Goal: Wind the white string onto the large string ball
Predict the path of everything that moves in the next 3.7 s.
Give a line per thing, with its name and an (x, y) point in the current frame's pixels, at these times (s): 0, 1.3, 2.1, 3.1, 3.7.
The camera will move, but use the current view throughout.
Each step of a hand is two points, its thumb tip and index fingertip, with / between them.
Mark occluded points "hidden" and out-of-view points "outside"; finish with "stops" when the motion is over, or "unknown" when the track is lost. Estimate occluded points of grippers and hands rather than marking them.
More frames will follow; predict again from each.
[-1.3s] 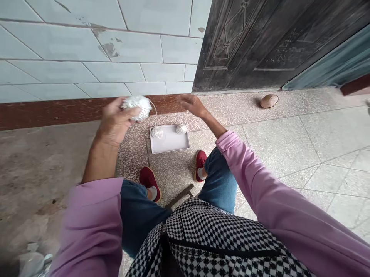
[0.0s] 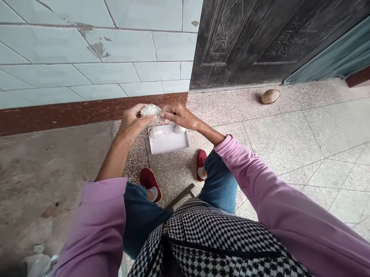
large white string ball: (150, 112) (150, 110) (154, 107) (162, 116) (152, 106)
left hand: (158, 117)/(152, 111) (156, 114)/(150, 109) (157, 109)/(148, 104) (164, 117)/(160, 111) (150, 108)/(148, 106)

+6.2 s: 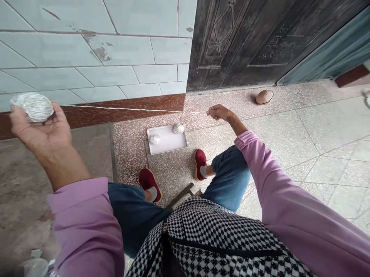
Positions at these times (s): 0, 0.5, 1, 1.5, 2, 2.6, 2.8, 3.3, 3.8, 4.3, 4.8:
large white string ball: (33, 107) (75, 102) (146, 101) (153, 112) (156, 109) (155, 113) (161, 116) (164, 113) (167, 110) (170, 105) (173, 105)
white string strand: (133, 109) (137, 116) (158, 120) hidden hidden hidden (166, 106) hidden hidden hidden hidden
left hand: (22, 97)/(28, 111) (65, 90)/(68, 102) (142, 98)/(138, 103) (159, 113)/(150, 108) (156, 110)/(153, 105) (160, 116)/(154, 108) (161, 114)/(159, 111) (169, 115)/(164, 107) (173, 112)/(164, 106) (177, 104)/(170, 105) (179, 104)/(173, 104)

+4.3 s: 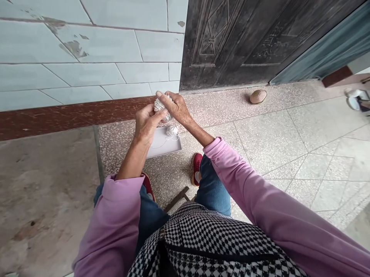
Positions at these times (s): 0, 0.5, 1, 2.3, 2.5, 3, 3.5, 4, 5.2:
large white string ball: (162, 109) (166, 109) (152, 109) (146, 107) (155, 113) (157, 107) (147, 111) (161, 116) (50, 106)
left hand: (170, 108)/(162, 108) (171, 108)/(165, 107) (157, 109)/(149, 108) (153, 108)/(138, 106) (157, 111)/(149, 107) (157, 107)/(149, 102) (154, 112)/(143, 106) (161, 110)/(157, 110) unknown
right hand: (148, 88)/(165, 105) (151, 85)/(166, 104) (147, 94)/(165, 109) (142, 105)/(155, 119) (151, 86)/(165, 106) (149, 98)/(164, 109) (148, 103)/(160, 118) (146, 93)/(169, 102) (199, 87)/(206, 93)

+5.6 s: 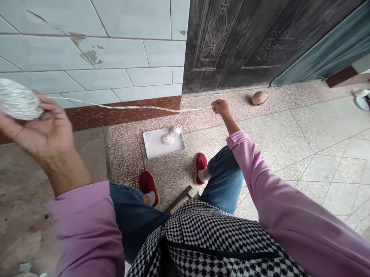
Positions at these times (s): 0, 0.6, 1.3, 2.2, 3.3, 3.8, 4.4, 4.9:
large white string ball: (17, 100) (150, 103) (166, 117) (162, 116) (149, 111) (159, 111) (148, 108) (160, 121)
white string strand: (133, 108) (150, 107) (170, 107) hidden (163, 108) hidden hidden hidden
left hand: (2, 76)/(35, 98) (152, 103)/(146, 100) (166, 114)/(163, 110) (169, 125)/(161, 108) (155, 111)/(148, 109) (161, 110)/(158, 108) (159, 111)/(146, 104) (165, 121)/(161, 118)
right hand: (210, 103)/(213, 104) (151, 108)/(153, 107) (154, 96)/(173, 105) (150, 114)/(162, 115) (158, 104)/(168, 111) (154, 100)/(165, 109) (152, 136)/(156, 140) (157, 99)/(175, 113)

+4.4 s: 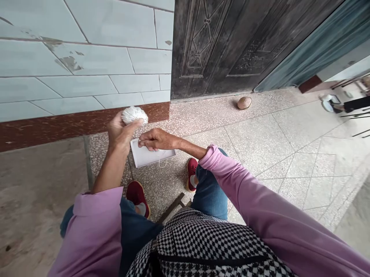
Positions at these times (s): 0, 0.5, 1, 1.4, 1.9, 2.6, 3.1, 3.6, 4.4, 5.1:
large white string ball: (134, 116) (148, 129) (142, 121) (129, 117) (146, 123) (143, 125) (151, 134) (153, 122) (150, 120) (137, 111)
left hand: (146, 119)/(132, 112) (152, 129)/(148, 125) (145, 121)/(143, 118) (132, 114)/(126, 116) (149, 122)/(145, 119) (153, 126)/(146, 122) (156, 135)/(152, 133) (157, 125)/(155, 122) (153, 126)/(149, 117) (145, 118)/(137, 109)
right hand: (139, 144)/(143, 148) (143, 107)/(163, 120) (140, 115)/(151, 122) (144, 132)/(146, 136) (152, 123)/(145, 123) (145, 123)/(152, 129) (138, 121)/(158, 122) (149, 112)/(162, 113) (144, 109)/(155, 116) (146, 123)/(146, 124)

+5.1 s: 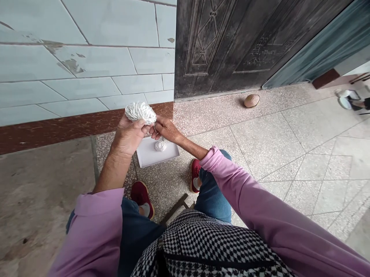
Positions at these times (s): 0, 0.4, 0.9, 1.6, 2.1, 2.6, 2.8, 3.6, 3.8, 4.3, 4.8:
large white string ball: (140, 113) (138, 115) (155, 127) (158, 128) (151, 125) (115, 115) (120, 113) (146, 125) (145, 125) (149, 124) (148, 123)
white string strand: hidden hidden hidden hidden (162, 115) (155, 102) (151, 107) hidden hidden hidden hidden
left hand: (148, 120)/(141, 111) (148, 119)/(135, 109) (159, 128)/(156, 124) (163, 133)/(160, 126) (153, 124)/(153, 122) (104, 107)/(127, 110) (114, 109)/(122, 110) (152, 128)/(144, 118) (150, 126)/(144, 120) (154, 125)/(149, 121) (154, 124)/(150, 120)
right hand: (150, 124)/(149, 125) (142, 134)/(146, 138) (152, 119)/(168, 121) (148, 114)/(167, 118) (154, 109)/(170, 114) (171, 103)/(183, 108) (180, 111)/(182, 109) (145, 130)/(146, 121) (142, 130)/(147, 122) (142, 124)/(147, 119) (143, 127)/(148, 118)

